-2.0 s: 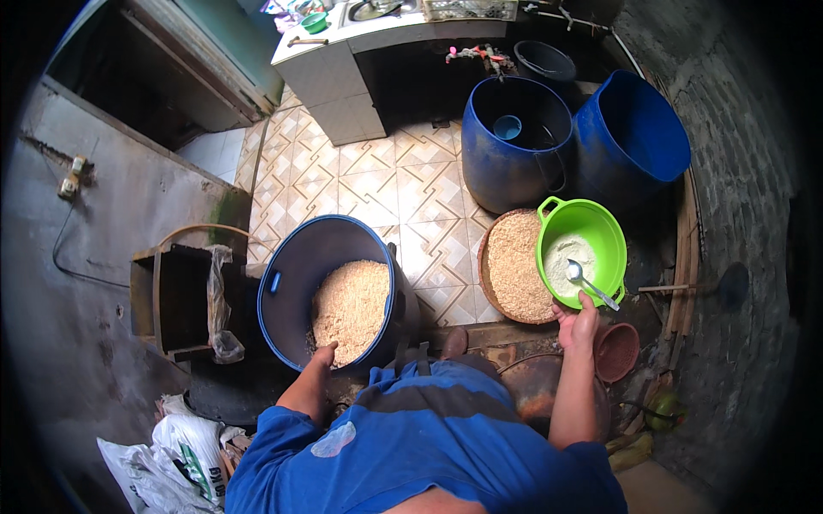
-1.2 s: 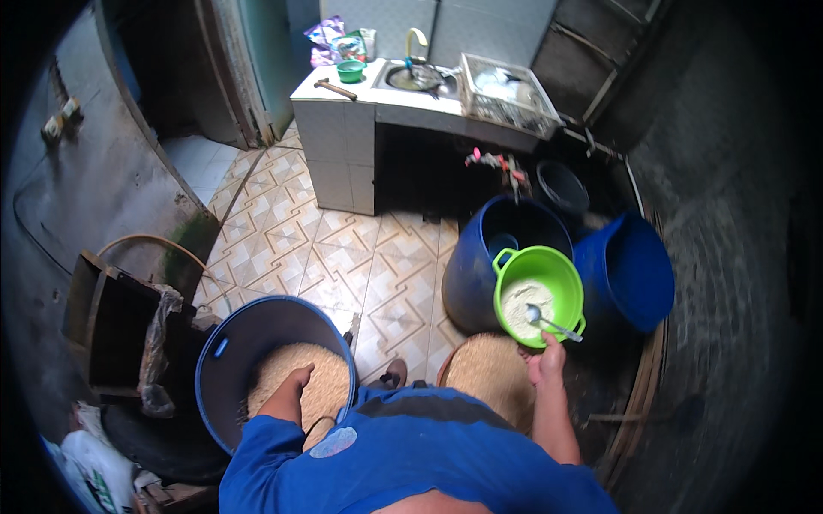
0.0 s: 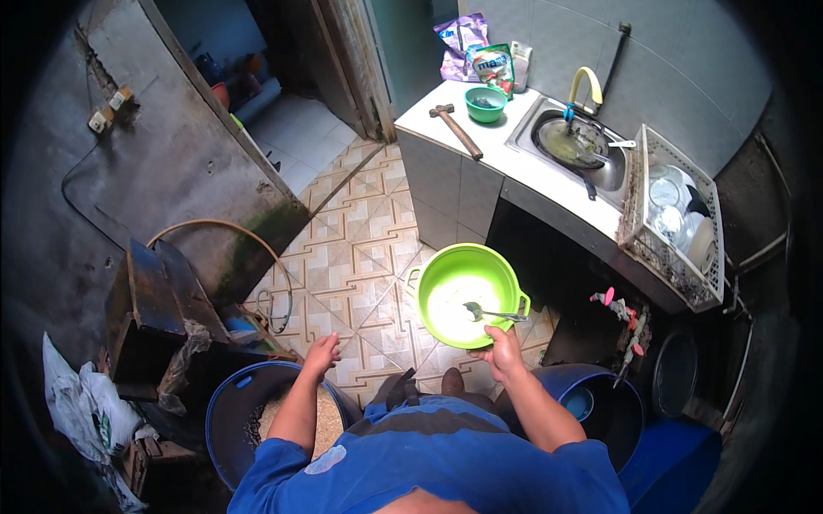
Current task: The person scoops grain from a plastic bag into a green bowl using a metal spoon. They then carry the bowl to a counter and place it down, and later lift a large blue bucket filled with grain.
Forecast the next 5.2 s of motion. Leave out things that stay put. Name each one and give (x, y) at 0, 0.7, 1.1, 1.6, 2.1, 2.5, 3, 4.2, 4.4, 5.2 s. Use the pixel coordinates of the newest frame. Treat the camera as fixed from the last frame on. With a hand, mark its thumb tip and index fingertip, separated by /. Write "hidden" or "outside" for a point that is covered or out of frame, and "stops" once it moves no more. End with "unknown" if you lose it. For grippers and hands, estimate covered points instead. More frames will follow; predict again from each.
lime green two-handled bowl: (468, 296) (353, 216) (331, 198) (342, 170) (352, 161) (351, 159) (366, 153) (461, 107) stops
metal spoon: (492, 314) (380, 218) (353, 184) (368, 164) (378, 155) (376, 154) (391, 149) (482, 116) stops
small teal bowl with scourer: (485, 104) (485, 104) (485, 104) (485, 102) (491, 100) (498, 93) stops
wooden-handled hammer: (455, 130) (455, 130) (455, 130) (455, 130) (455, 130) (455, 130) (461, 126) (459, 99) stops
left hand: (335, 334)/(340, 342) (343, 254)/(336, 244) (317, 236)/(312, 226) (325, 202)/(319, 198) (335, 190)/(330, 187) (335, 188)/(330, 186) (347, 184)/(343, 180) (442, 134)/(441, 134) (441, 131)/(441, 135) (386, 155)/(391, 166)
right hand: (487, 327)/(486, 315) (386, 240)/(393, 236) (380, 202)/(387, 199) (477, 123)/(480, 118) (488, 121)/(493, 117) (491, 118)/(496, 111) (469, 141)/(469, 128) (504, 133)/(503, 134) (504, 135)/(503, 137) (443, 175)/(444, 182)

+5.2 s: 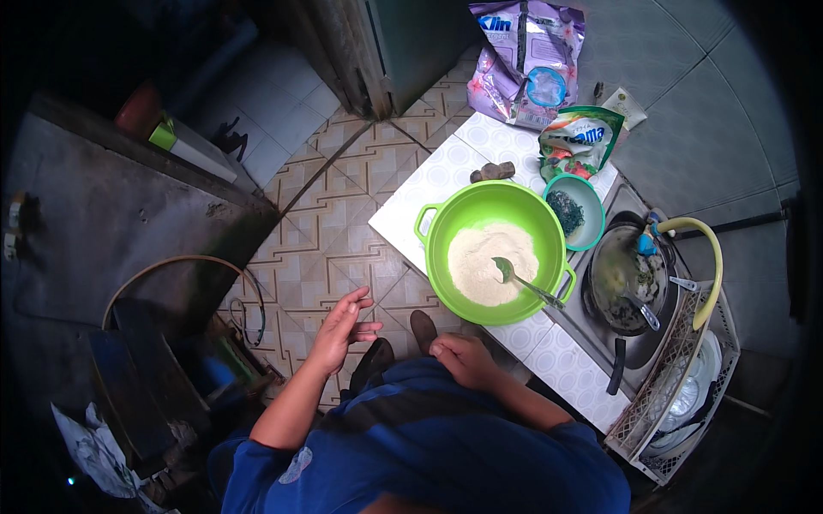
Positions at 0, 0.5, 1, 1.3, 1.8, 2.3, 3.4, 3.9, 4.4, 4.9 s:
large blue bucket of grain: (273, 474) (273, 474) (273, 474) (273, 474) (273, 474) (273, 474) (273, 474) (273, 474) (273, 474) (274, 502)
left hand: (354, 302)/(363, 290) (351, 352)/(358, 341) (341, 383)/(344, 364) (329, 427)/(326, 409) (331, 493)/(324, 482) (349, 501)/(346, 496) (364, 491)/(372, 484) (405, 508)/(407, 501) (402, 502)/(393, 501) outside/(404, 509)
right hand: (436, 350)/(437, 352) (400, 356)/(398, 359) (384, 361)/(384, 361) (373, 382)/(373, 380) (352, 444)/(354, 440) (329, 436)/(332, 430) (279, 412)/(303, 403) (335, 455)/(337, 448) (323, 484)/(321, 473) outside/(326, 503)

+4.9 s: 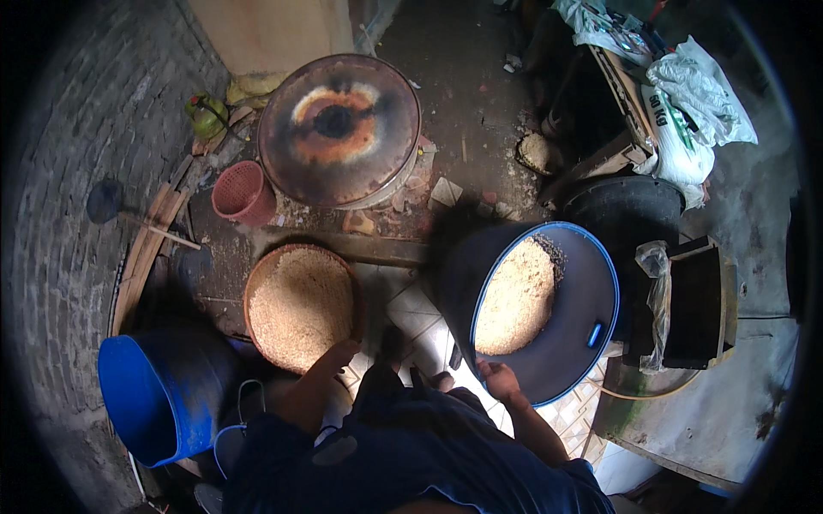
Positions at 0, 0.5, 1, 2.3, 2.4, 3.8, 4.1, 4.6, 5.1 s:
large blue bucket of grain: (538, 312) (550, 309) (551, 306) (536, 271) (536, 271) (536, 271) (536, 271) (532, 309) (507, 324)
large black plastic tub: (620, 218) (620, 218) (620, 218) (621, 228) (621, 227) (600, 225) (599, 216) (612, 204) (612, 204)
left hand: (364, 348)/(360, 347) (372, 332)/(368, 336) (425, 302)/(420, 273) (454, 233)/(450, 220) (453, 233)/(450, 220) (454, 238)/(450, 226) (456, 240)/(451, 228) (450, 258)/(446, 248) (462, 323)/(448, 324)
right hand: (480, 359)/(483, 375) (527, 312)/(520, 323) (588, 237)/(582, 242) (623, 196)/(617, 204) (623, 196)/(617, 204) (636, 192)/(636, 194) (633, 182)/(628, 186) (606, 327)/(615, 332) (538, 407)/(515, 406)

